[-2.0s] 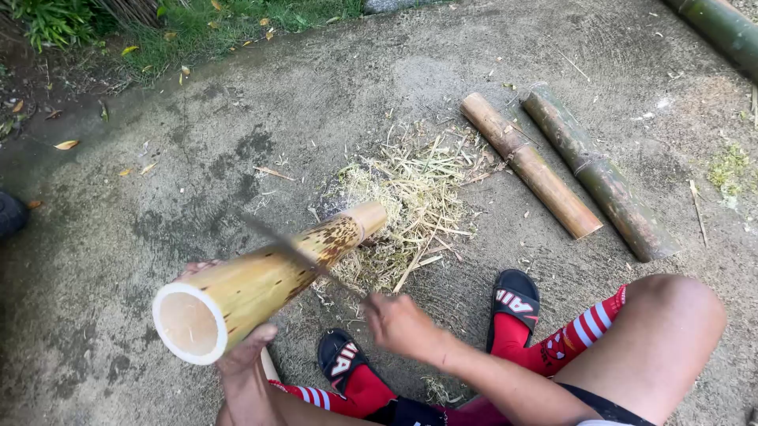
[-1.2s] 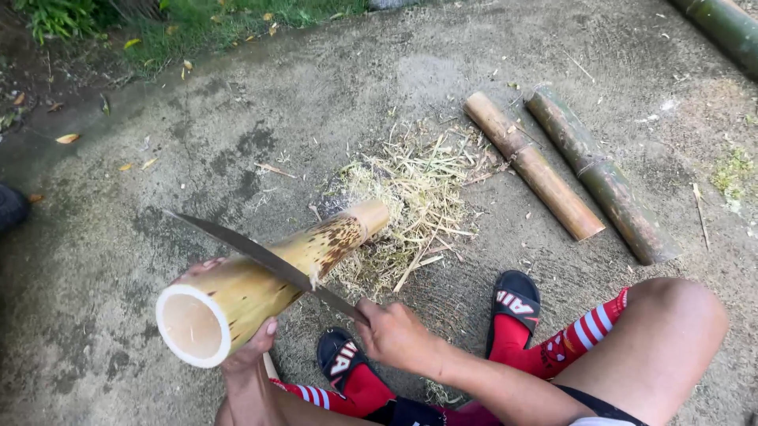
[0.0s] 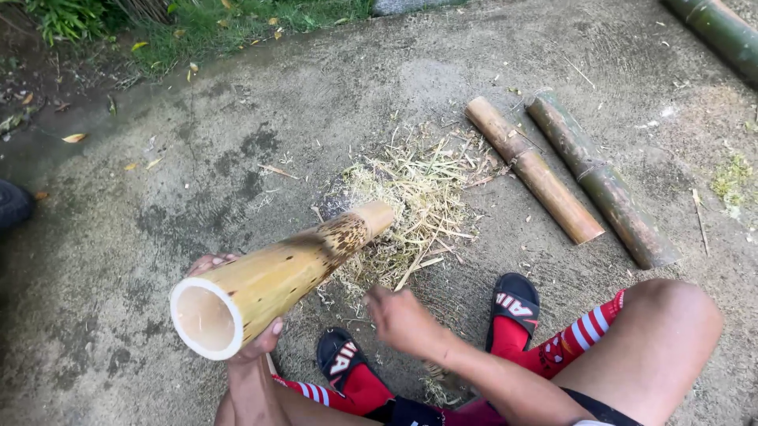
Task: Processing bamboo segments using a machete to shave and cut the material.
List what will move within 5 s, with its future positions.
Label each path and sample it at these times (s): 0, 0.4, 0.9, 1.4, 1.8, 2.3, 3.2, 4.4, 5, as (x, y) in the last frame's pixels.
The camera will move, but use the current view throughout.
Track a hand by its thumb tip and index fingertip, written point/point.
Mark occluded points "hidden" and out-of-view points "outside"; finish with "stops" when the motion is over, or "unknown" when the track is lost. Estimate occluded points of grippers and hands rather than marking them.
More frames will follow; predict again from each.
pale shaved bamboo tube with brown speckles: (282, 275) (279, 277) (279, 267) (278, 270) (285, 268) (288, 271) (281, 264) (276, 260) (284, 258)
machete: (343, 263) (361, 262) (332, 261) (315, 271) (359, 259) (326, 274) (327, 261) (381, 246) (323, 266)
left hand: (278, 317)/(215, 271) (271, 320)/(201, 268) (269, 303)/(227, 266) (278, 306)/(231, 269) (279, 322)/(214, 264) (283, 315)/(217, 255) (279, 297)/(216, 247) (214, 335)/(212, 247) (240, 318)/(214, 251)
right hand: (373, 299)/(375, 299) (382, 294)/(381, 296) (361, 303)/(367, 311) (360, 311)/(363, 307) (379, 295)/(384, 301) (366, 311)/(369, 309) (366, 307)/(364, 306) (401, 286)/(399, 297) (357, 302)/(360, 303)

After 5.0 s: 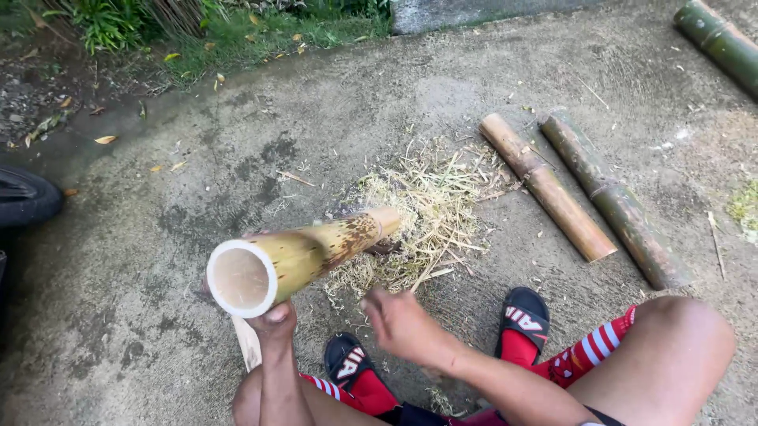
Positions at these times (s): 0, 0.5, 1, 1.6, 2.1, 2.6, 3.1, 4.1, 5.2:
pale shaved bamboo tube with brown speckles: (302, 256) (294, 259) (293, 255) (293, 250) (290, 251) (282, 252) (284, 262) (278, 223) (280, 212)
machete: (338, 266) (309, 272) (308, 261) (394, 239) (401, 230) (397, 233) (391, 249) (423, 281) (388, 281)
left hand: (260, 310)/(236, 247) (250, 323)/(237, 260) (258, 321)/(217, 256) (258, 329)/(227, 256) (240, 326)/(221, 249) (248, 317)/(211, 266) (242, 305)/(221, 279) (324, 220)/(296, 208) (303, 218)/(265, 204)
right hand: (369, 302)/(371, 304) (367, 317)/(365, 310) (365, 319)/(364, 312) (405, 281)/(401, 285) (412, 287)/(410, 293) (399, 288)/(399, 286) (398, 298)/(395, 302) (429, 305)/(434, 321) (434, 308)/(438, 293)

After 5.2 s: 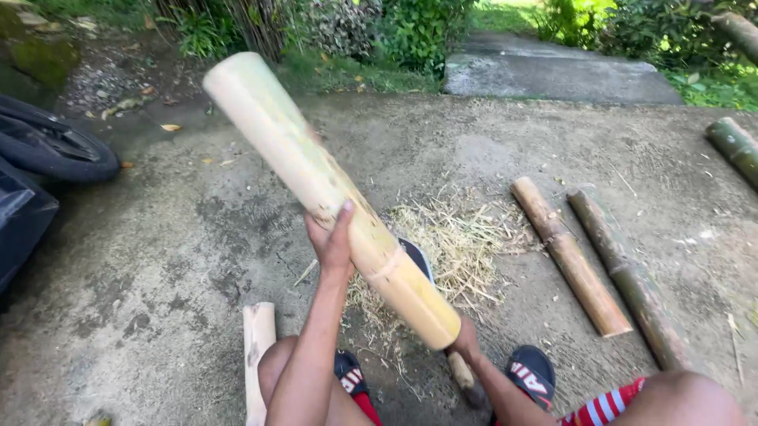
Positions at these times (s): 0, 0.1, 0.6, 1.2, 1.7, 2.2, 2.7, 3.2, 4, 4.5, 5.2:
pale shaved bamboo tube with brown speckles: (332, 199) (310, 199) (314, 194) (380, 168) (401, 158) (420, 178) (428, 165) (434, 166) (261, 180) (298, 212) (290, 241)
machete: (424, 270) (446, 343) (446, 343) (446, 343) (446, 343) (446, 343) (446, 343) (446, 343) (431, 287) (428, 251) (389, 229)
left hand: (352, 207)/(319, 190) (330, 202)/(299, 195) (333, 191)/(305, 197) (359, 181)/(372, 163) (409, 213)/(383, 177) (435, 251)/(396, 209) (432, 256)/(427, 241) (434, 269)/(431, 270) (334, 213)/(281, 195) (349, 225)/(303, 207) (354, 242)/(317, 222)
right hand: (440, 336)/(446, 323) (455, 305)/(459, 300) (399, 278)/(416, 222) (418, 276)/(424, 221) (426, 279)/(428, 240) (437, 284)/(434, 244) (441, 289)/(446, 239) (447, 288)/(453, 237) (430, 333)/(443, 324) (424, 296)/(418, 297) (409, 283)/(412, 289)

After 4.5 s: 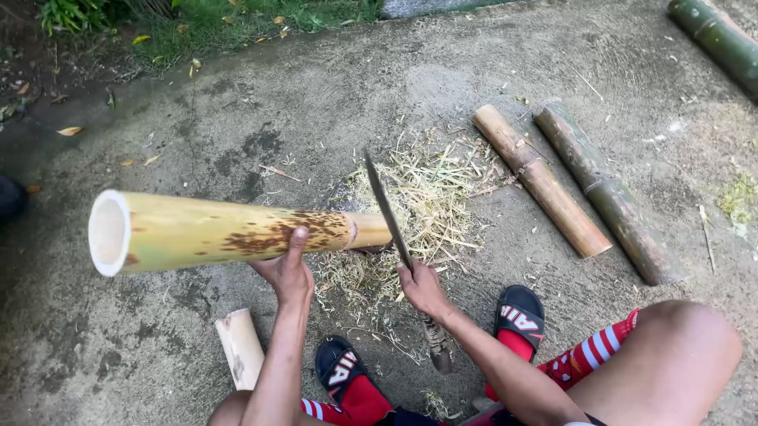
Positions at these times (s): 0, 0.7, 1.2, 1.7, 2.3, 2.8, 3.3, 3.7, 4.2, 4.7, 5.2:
pale shaved bamboo tube with brown speckles: (237, 232) (238, 264) (240, 265) (240, 264) (244, 268) (243, 266) (245, 269) (251, 269) (250, 270) (248, 264) (241, 260)
machete: (397, 237) (346, 228) (395, 229) (403, 230) (401, 225) (400, 222) (402, 229) (403, 221) (406, 225) (402, 226) (399, 233)
left hand: (299, 233)/(243, 220) (313, 247)/(266, 231) (311, 246)/(270, 233) (314, 244)/(272, 232) (318, 246)/(274, 234) (320, 244)/(278, 234) (321, 247)/(280, 235) (330, 249)/(287, 231) (327, 249)/(286, 233) (323, 237)/(279, 231) (321, 235)/(268, 238)
right hand: (405, 272)/(400, 275) (386, 269)/(390, 272) (407, 256)/(411, 263) (420, 266)/(423, 271) (419, 257)/(422, 266) (422, 264)/(422, 279) (423, 271)/(425, 273) (421, 253)/(424, 261) (426, 259)/(425, 263) (424, 268)/(421, 278) (421, 270)/(417, 282)

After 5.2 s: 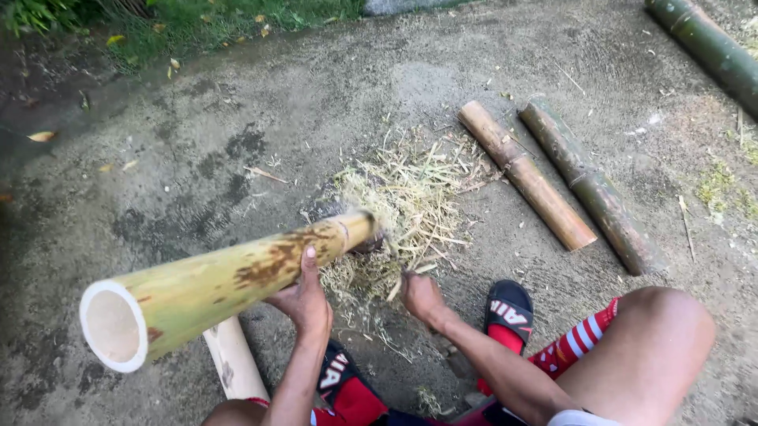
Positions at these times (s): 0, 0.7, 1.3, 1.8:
machete: (388, 246) (368, 255) (385, 238) (384, 232)
left hand: (309, 254)/(254, 258) (314, 253)/(267, 249) (312, 256)/(272, 249) (313, 257)/(267, 253)
right hand: (411, 280)/(408, 292) (388, 290)/(393, 292) (407, 273)/(406, 283) (404, 268)/(406, 274)

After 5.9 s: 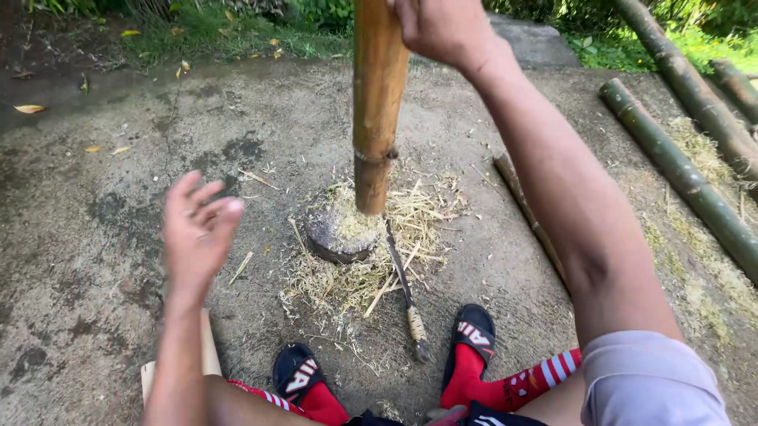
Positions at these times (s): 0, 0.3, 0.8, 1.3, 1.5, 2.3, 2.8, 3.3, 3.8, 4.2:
machete: (404, 284) (404, 284) (404, 284) (404, 284) (406, 267) (406, 207) (387, 173) (367, 158) (354, 184) (356, 182)
orange-brown bamboo segment: (378, 101) (334, 133) (367, 91) (186, 158) (261, 147) (300, 141) (304, 152) (302, 162) stops
left hand: (239, 202)/(194, 173) (337, 183)/(282, 142) (272, 192)/(313, 191) (177, 154)/(115, 151) (283, 153)/(195, 126) (312, 148)/(278, 109) (317, 155)/(244, 114) (323, 172)/(260, 130) (326, 175)/(255, 134) (339, 181)/(269, 135)
right hand: (396, 7)/(401, 1) (345, 91)/(340, 66) (451, 28)/(475, 3) (451, 207)/(448, 202) (402, 303)/(414, 280) (402, 274)/(407, 262) (386, 261)/(390, 255) (380, 245)/(376, 259) (377, 255)/(372, 266) (385, 249)/(383, 245)

